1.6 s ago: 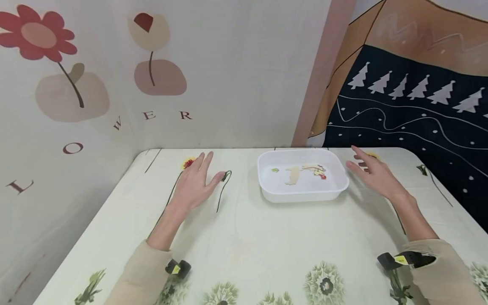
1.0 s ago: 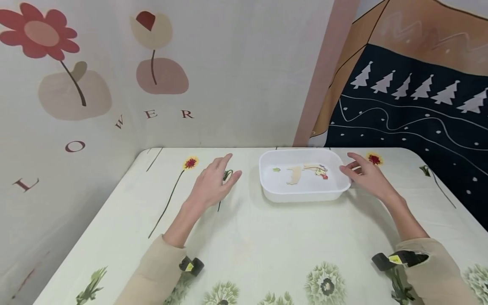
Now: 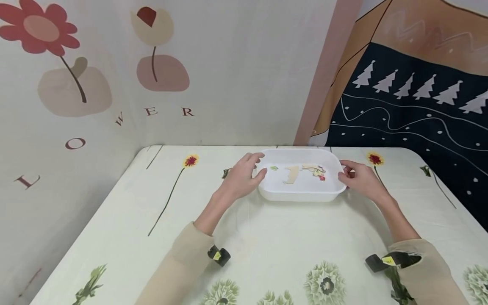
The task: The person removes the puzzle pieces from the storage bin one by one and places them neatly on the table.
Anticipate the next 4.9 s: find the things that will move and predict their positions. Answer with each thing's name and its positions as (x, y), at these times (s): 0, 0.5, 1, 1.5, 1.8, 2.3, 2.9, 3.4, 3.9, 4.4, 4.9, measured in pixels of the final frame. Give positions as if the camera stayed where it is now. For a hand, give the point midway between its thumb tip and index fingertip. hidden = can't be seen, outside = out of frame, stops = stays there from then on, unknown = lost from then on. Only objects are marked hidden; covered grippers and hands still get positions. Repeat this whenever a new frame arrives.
tiny green puzzle piece: (274, 169) (274, 169) hidden hidden hidden hidden (282, 167) (285, 161) (272, 155) (251, 154) (238, 167)
left hand: (258, 163) (270, 164) (273, 163) (267, 172) (267, 172) (272, 173) (276, 168) (278, 162) (265, 157) (244, 156) (230, 168)

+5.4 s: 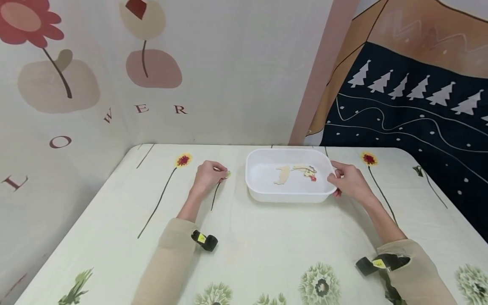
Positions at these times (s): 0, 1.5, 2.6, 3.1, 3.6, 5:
yellow and blue figure puzzle piece: (283, 175) (283, 175) (283, 175) (283, 175) (285, 173) (284, 162)
left hand: (220, 173) (228, 155) (272, 161) (277, 167) (276, 177) (274, 164)

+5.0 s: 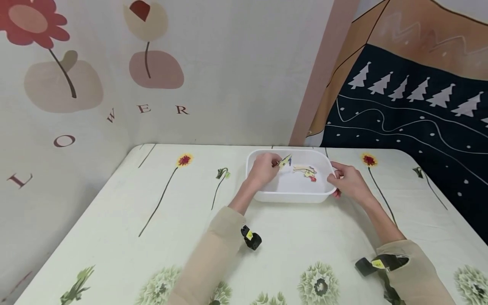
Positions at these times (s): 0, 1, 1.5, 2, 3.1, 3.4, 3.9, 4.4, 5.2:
yellow and blue figure puzzle piece: (284, 163) (259, 149) (238, 149) (224, 159) (210, 173) stops
left hand: (274, 164) (247, 152) (227, 154) (213, 163) (198, 175) (196, 175) (197, 168) (210, 160) (242, 154)

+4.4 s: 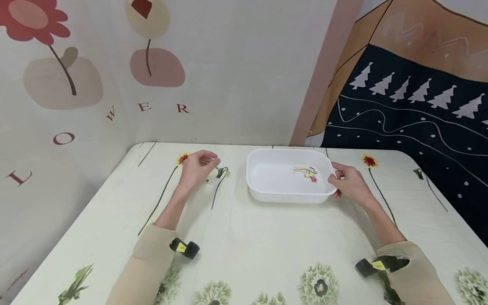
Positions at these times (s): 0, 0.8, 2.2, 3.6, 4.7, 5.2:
small yellow puzzle piece: (308, 175) (308, 175) (308, 175) (308, 175) (316, 181) (316, 180)
left hand: (210, 159) (242, 154) (283, 164) (302, 177) (309, 182) (312, 184)

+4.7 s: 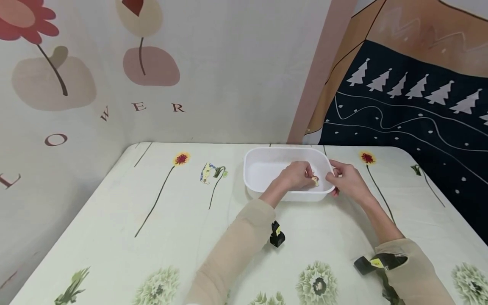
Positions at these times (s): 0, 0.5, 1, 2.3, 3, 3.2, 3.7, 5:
small yellow puzzle piece: (314, 179) (314, 178) (312, 177) (277, 159) (246, 157) (237, 158) (214, 162) (192, 173)
left hand: (307, 180) (310, 182) (308, 174) (269, 158) (236, 154) (227, 156) (204, 161) (179, 172)

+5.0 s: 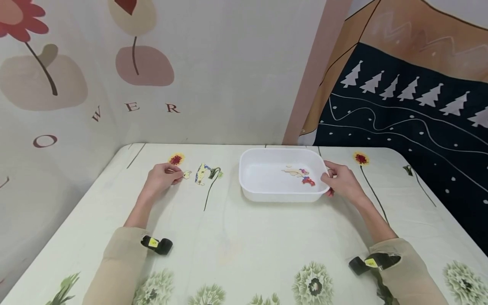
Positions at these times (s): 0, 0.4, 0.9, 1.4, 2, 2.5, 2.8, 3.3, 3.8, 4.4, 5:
left hand: (174, 174) (174, 171) (188, 164) (209, 163) (241, 162) (266, 164) (275, 162) (284, 161) (285, 164) (283, 172) (283, 176)

